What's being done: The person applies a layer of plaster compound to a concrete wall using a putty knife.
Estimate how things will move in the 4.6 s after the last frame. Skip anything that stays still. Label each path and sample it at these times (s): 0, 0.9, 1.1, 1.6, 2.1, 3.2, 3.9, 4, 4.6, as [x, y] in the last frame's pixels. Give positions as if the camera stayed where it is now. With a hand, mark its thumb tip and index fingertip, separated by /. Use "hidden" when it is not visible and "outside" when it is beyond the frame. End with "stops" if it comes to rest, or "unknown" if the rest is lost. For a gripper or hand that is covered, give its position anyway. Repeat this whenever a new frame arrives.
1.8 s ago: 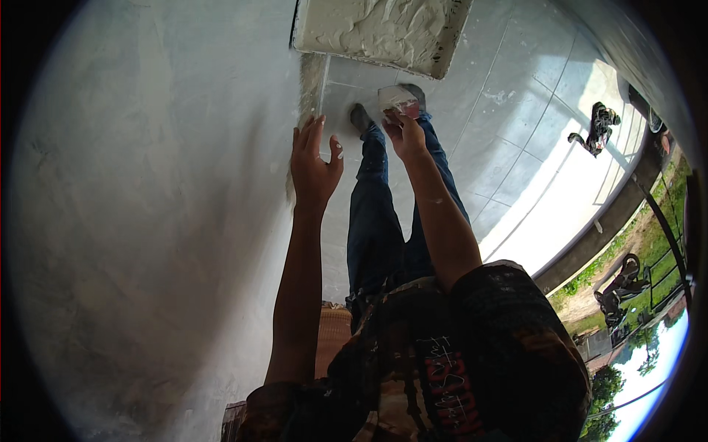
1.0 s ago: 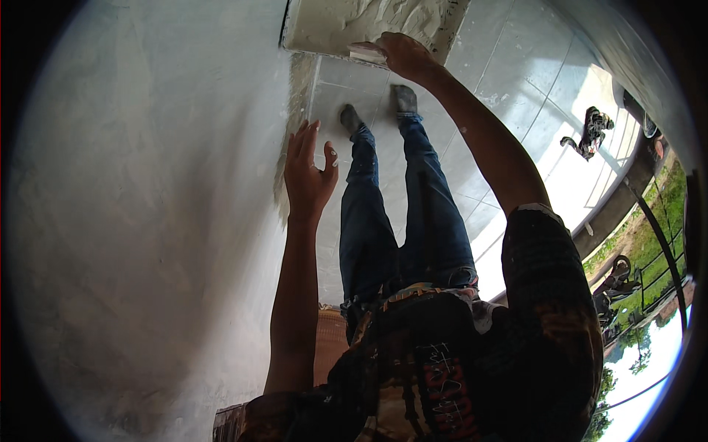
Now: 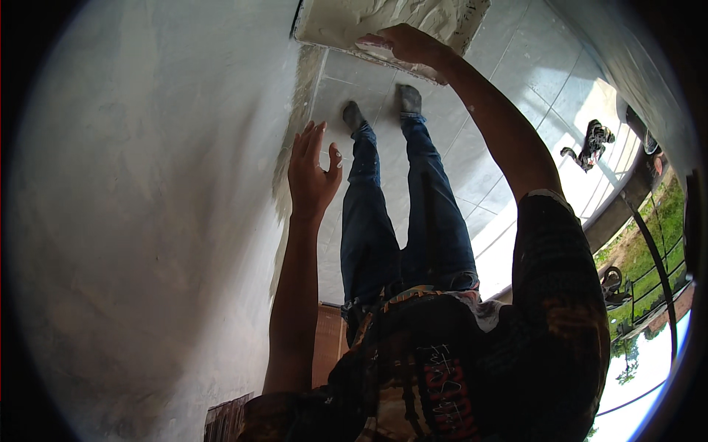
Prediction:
red plaster-covered putty knife: [375, 46] outside outside hidden hidden hidden hidden hidden hidden
right hand: [395, 47]/[381, 37] [453, 16]/outside [470, 19]/outside unknown

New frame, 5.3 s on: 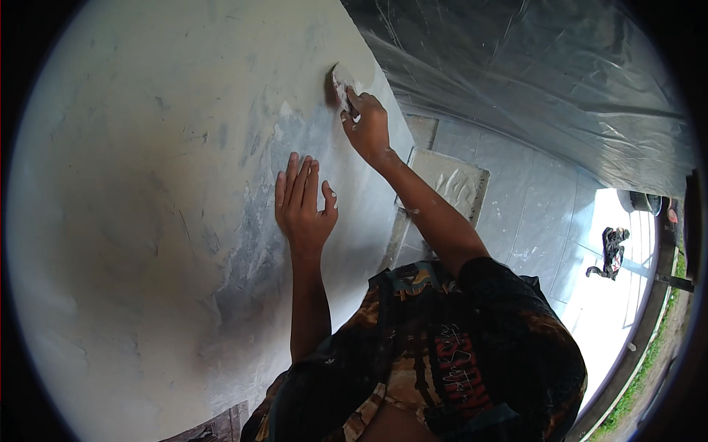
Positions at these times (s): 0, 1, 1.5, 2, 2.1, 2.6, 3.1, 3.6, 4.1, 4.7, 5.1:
red plaster-covered putty knife: [344, 87] [333, 117] [333, 129] [332, 136] [352, 109] [356, 98] [354, 103] [342, 105] [360, 94] [359, 93] [348, 127]
right hand: [344, 118]/[347, 90] [337, 146]/[337, 117] [338, 154]/[337, 126] [339, 159]/[340, 129] [350, 136]/[353, 110] [353, 128]/[354, 101] [350, 136]/[351, 107] [339, 143]/[344, 114] [355, 119]/[360, 93] [357, 119]/[361, 96] [348, 150]/[350, 124]

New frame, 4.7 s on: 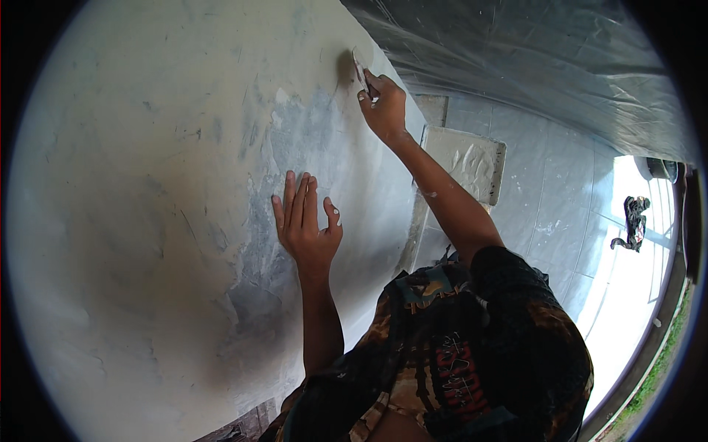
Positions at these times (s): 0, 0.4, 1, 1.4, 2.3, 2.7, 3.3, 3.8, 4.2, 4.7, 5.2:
red plaster-covered putty knife: [361, 73] [354, 108] [360, 82] [335, 127] [359, 65] [339, 99] [366, 72] [360, 81] [339, 125] stops
right hand: [362, 99]/[363, 76] [357, 132]/[355, 105] [357, 112]/[358, 84] [342, 154]/[338, 123] [359, 93]/[360, 68] [346, 127]/[344, 97] [363, 98]/[365, 72] [360, 111]/[362, 84] [353, 139]/[351, 110] [347, 148]/[345, 117] [348, 145]/[345, 115]

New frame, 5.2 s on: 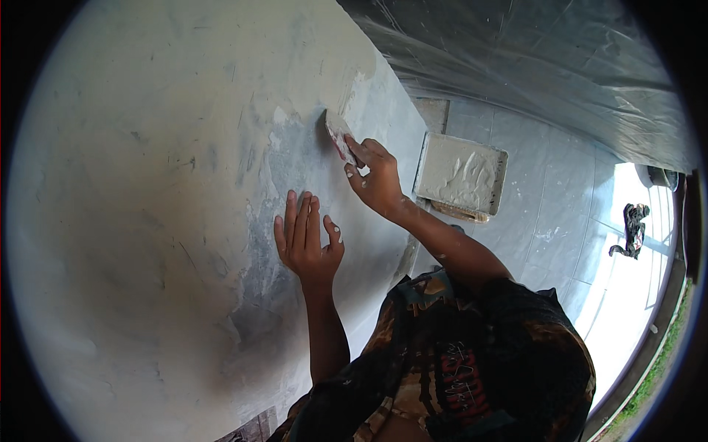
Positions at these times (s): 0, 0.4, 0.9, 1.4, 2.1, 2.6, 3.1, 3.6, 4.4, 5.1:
red plaster-covered putty knife: [340, 136] [342, 126] [345, 127] [417, 198] [488, 206] [471, 215] [477, 220] [470, 242] [463, 198] [469, 171]
right hand: [352, 156]/[350, 125] [349, 156]/[347, 124] [348, 157]/[349, 127] [423, 215]/[413, 211] [481, 216]/[480, 217] [471, 224]/[470, 221] [477, 232]/[473, 231] [476, 249]/[477, 246] [471, 197]/[467, 196] [474, 176]/[467, 173]

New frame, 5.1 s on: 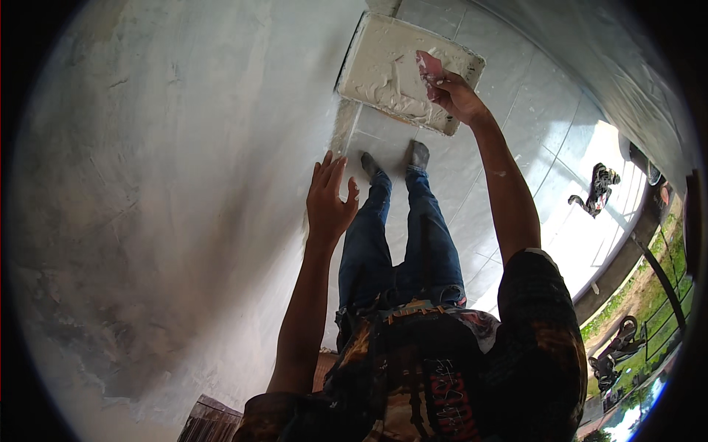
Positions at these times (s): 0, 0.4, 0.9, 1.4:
red plaster-covered putty knife: [426, 72] [409, 71] [382, 106] outside
left hand: [351, 178]/[346, 158] [309, 180]/[296, 152] [225, 242]/[194, 226] [159, 183]/[121, 155]
right hand: [433, 81]/[422, 74] [418, 84]/[407, 77] [398, 145]/[389, 122] outside

